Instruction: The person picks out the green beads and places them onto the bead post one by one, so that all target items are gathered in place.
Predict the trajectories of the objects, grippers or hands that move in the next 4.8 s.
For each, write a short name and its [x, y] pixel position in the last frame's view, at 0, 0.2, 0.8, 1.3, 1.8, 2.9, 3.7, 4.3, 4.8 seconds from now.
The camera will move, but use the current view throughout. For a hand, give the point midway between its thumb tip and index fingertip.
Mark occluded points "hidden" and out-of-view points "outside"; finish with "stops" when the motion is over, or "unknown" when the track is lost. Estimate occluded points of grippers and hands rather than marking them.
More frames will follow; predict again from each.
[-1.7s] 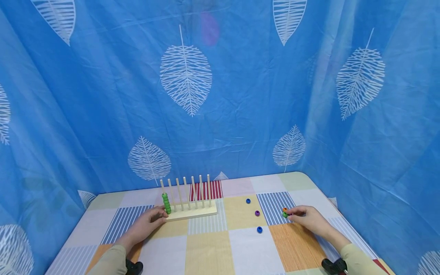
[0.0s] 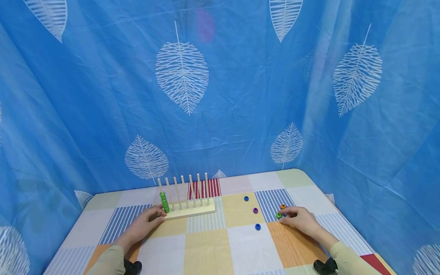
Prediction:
green wooden bead: [278, 215] [276, 219] [275, 221] [275, 221] [275, 221] [274, 221] [271, 221] [272, 221] [271, 214]
right hand: [281, 218] [279, 222] [277, 222] [277, 222] [276, 223] [276, 222] [273, 223] [273, 223] [274, 216]

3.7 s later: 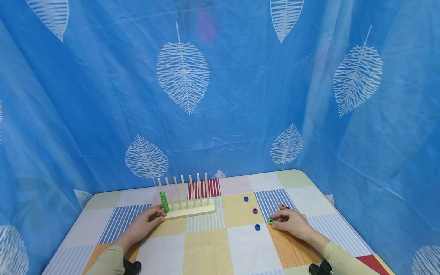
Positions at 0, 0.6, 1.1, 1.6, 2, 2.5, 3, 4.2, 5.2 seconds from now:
green wooden bead: [271, 222] [271, 221] [271, 214] [264, 197] [255, 187] [240, 177] [223, 170] [186, 165] [170, 169]
right hand: [273, 223] [273, 223] [273, 216] [266, 199] [257, 190] [242, 179] [224, 172] [187, 167] [170, 171]

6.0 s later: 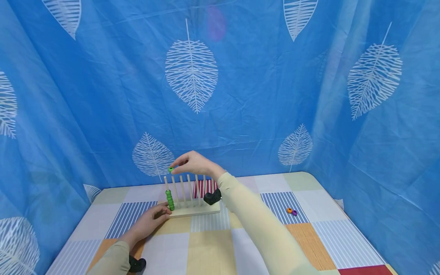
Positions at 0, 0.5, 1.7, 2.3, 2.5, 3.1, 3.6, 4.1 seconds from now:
green wooden bead: [170, 170] [168, 171] [164, 175] [165, 176] [167, 185] [168, 189] stops
right hand: [171, 171] [169, 173] [164, 176] [165, 177] [165, 177] [168, 172] [192, 170] [213, 177]

